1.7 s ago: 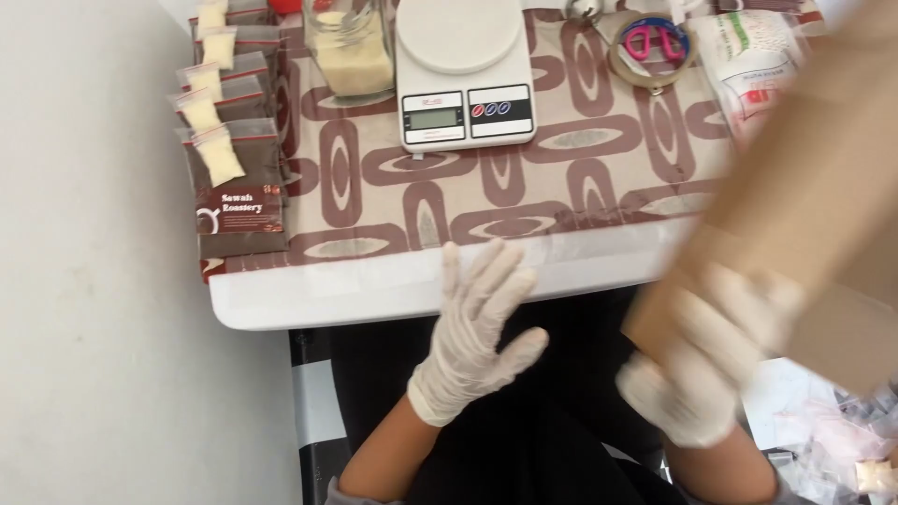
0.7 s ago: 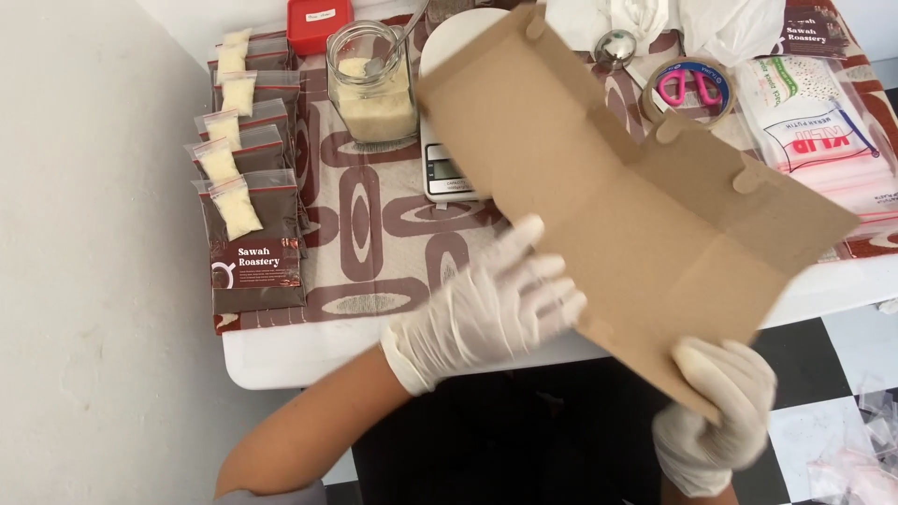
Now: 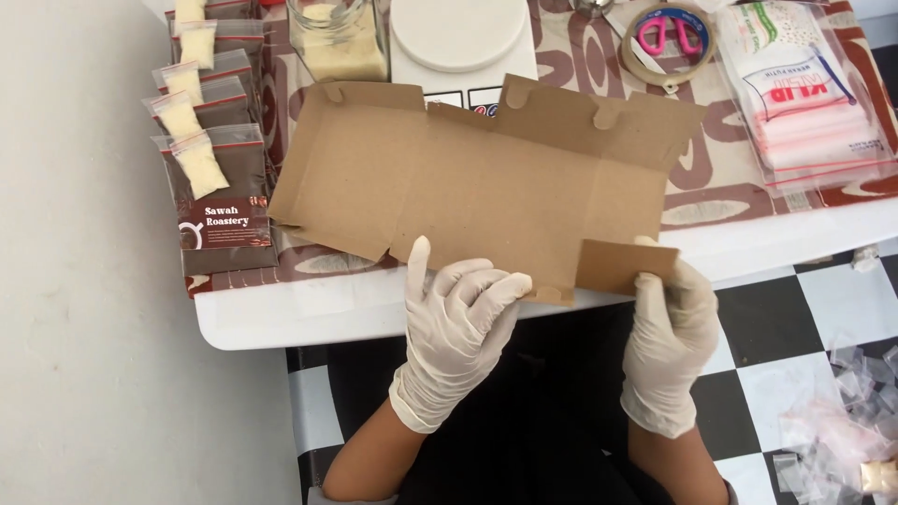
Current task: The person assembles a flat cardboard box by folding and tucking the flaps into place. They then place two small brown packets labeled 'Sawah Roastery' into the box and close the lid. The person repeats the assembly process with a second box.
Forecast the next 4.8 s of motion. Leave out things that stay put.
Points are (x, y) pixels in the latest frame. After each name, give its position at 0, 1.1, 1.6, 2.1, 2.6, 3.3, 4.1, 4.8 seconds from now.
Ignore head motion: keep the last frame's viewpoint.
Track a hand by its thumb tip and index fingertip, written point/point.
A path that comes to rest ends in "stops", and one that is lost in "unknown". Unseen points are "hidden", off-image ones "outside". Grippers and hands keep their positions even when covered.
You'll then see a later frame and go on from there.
brown cardboard box: (484, 189) (458, 170) (442, 170) (451, 170) (445, 174) (443, 180) (443, 183) (480, 183)
left hand: (522, 288)/(530, 276) (560, 271)/(560, 253) (564, 260)/(555, 260) (558, 267)/(551, 274) (567, 263)/(564, 264) (573, 297)/(566, 265) (422, 291)/(377, 241) (471, 265)/(467, 266)
right hand: (642, 272)/(659, 251) (583, 286)/(577, 269) (565, 280)/(563, 284) (556, 296)/(571, 311) (562, 279)/(575, 291) (594, 278)/(588, 258) (535, 288)/(534, 244) (535, 268)/(518, 266)

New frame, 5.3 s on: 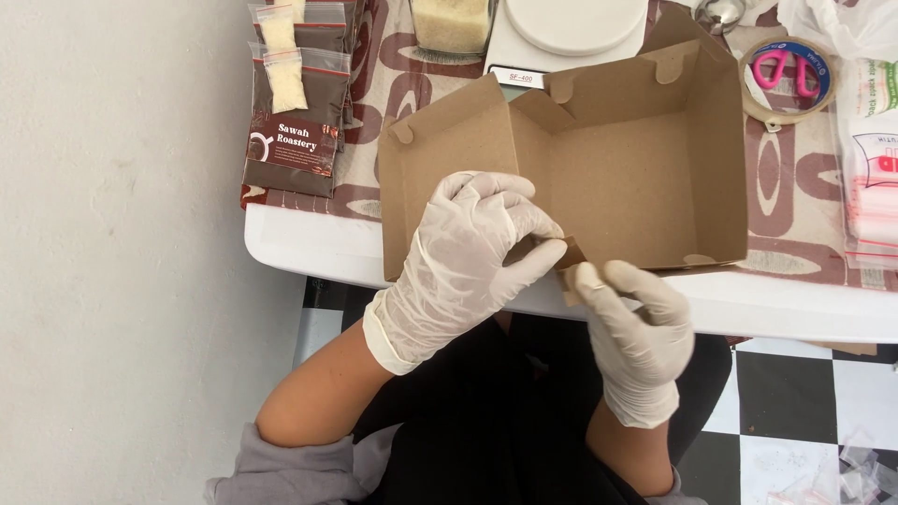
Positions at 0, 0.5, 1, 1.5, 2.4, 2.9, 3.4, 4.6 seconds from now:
brown cardboard box: (564, 171) (538, 166) (494, 184) (518, 173) (538, 195) (611, 240) (664, 239) (667, 238)
left hand: (562, 242)/(552, 242) (570, 245)/(554, 245) (554, 281)/(556, 242) (563, 273)/(546, 243) (506, 188)/(463, 100) (533, 348)/(542, 267) (575, 344)/(575, 294) (584, 293)/(574, 321)
right hand: (583, 292)/(623, 281) (569, 283)/(583, 272) (579, 265)/(588, 250) (591, 262)/(608, 230) (594, 279)/(601, 236) (713, 211)/(691, 172) (672, 165)/(653, 136) (631, 288)/(623, 294)

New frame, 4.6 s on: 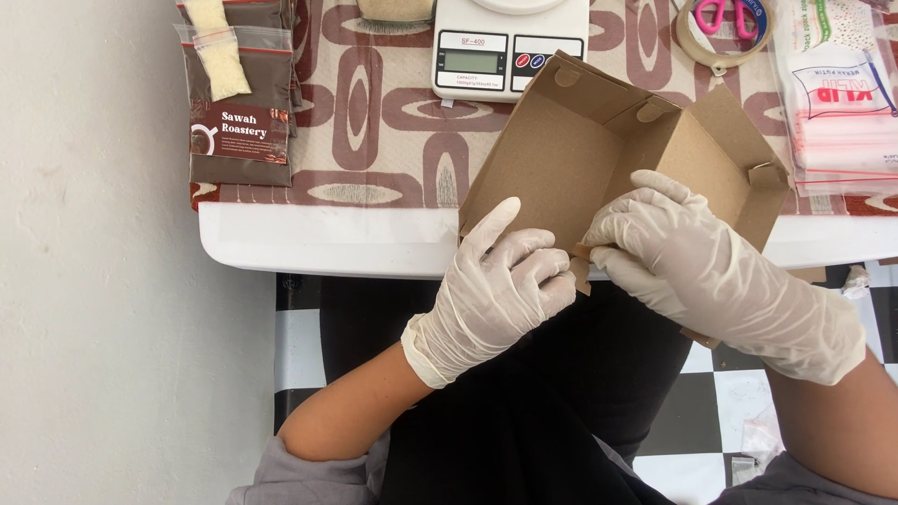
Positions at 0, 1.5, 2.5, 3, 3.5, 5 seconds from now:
brown cardboard box: (631, 189) (625, 191) (620, 185) (619, 183) (605, 170) (603, 157)
left hand: (558, 253)/(552, 283) (546, 260)/(543, 284) (551, 269)/(562, 244) (567, 257)/(589, 199) (563, 253)/(589, 216) (419, 211)/(447, 185)
right hand: (603, 245)/(595, 251) (602, 255)/(596, 259) (590, 263)/(585, 268) (592, 266)/(592, 270) (575, 251)/(582, 242) (593, 258)/(579, 215)

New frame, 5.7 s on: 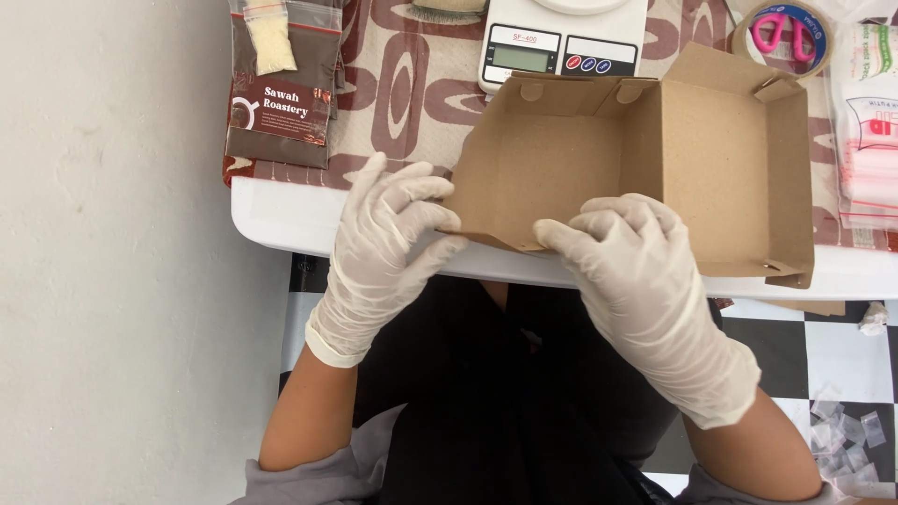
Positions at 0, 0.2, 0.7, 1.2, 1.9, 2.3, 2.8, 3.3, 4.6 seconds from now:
brown cardboard box: (638, 171) (640, 169) (662, 171) (671, 176) (672, 180) (676, 174) (676, 174) (673, 162) (690, 158)
left hand: (469, 237)/(453, 224) (452, 226)/(438, 224) (503, 236)/(480, 198) (526, 231)/(522, 236) (522, 242)/(517, 247) (526, 251)/(510, 247) (528, 242)/(534, 230) (540, 260)/(521, 246) (569, 271)/(579, 218)
right hand: (584, 235)/(540, 228) (594, 237)/(561, 231) (548, 241)/(541, 242) (567, 247)/(546, 253) (573, 249)/(549, 261) (565, 250)/(552, 251) (563, 251)/(553, 249) (568, 254)/(569, 222) (635, 264)/(614, 239)

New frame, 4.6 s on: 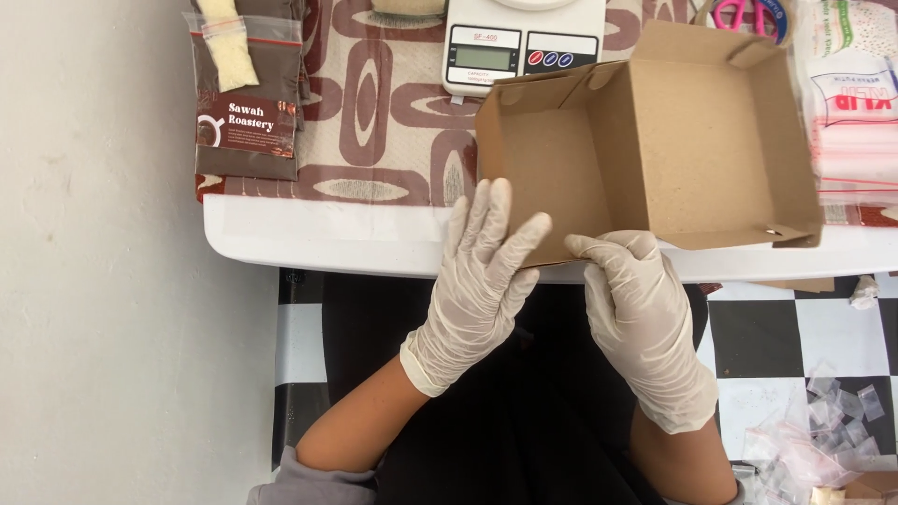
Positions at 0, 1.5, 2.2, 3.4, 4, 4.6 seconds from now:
brown cardboard box: (643, 151) (604, 170) (610, 175) (619, 172) (618, 170) (609, 152)
left hand: (536, 270)/(540, 218) (464, 266)/(464, 217) (477, 269)/(478, 273) (495, 267)/(489, 269) (502, 273)/(498, 270) (530, 287)/(503, 264)
right hand: (600, 259)/(577, 236) (517, 251)/(510, 247) (532, 263)/(516, 286) (522, 276)/(520, 289) (535, 269)/(530, 291) (522, 267)/(524, 254)

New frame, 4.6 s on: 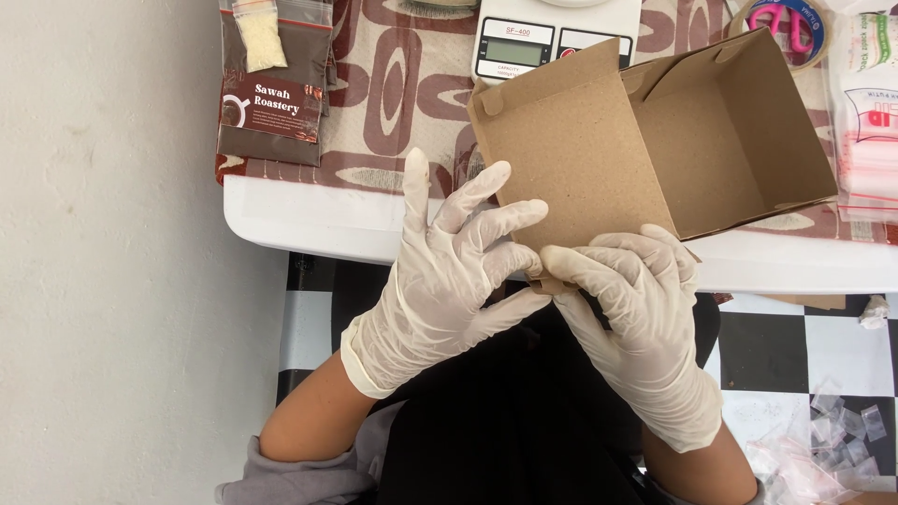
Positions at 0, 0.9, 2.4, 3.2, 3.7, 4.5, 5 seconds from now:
brown cardboard box: (648, 154) (641, 181) (501, 151) (487, 148) (477, 148) (479, 146) (483, 137)
left hand: (556, 287)/(529, 263) (453, 209)/(437, 151) (573, 249)/(611, 256) (572, 268)/(581, 278) (572, 283)/(576, 290) (577, 283)/(576, 292) (565, 272)/(572, 285)
right hand: (548, 267)/(553, 253) (632, 294)/(593, 303) (648, 273)/(642, 270) (608, 268)/(598, 253) (598, 267)/(574, 248) (595, 265)/(578, 250) (592, 264)/(569, 252)

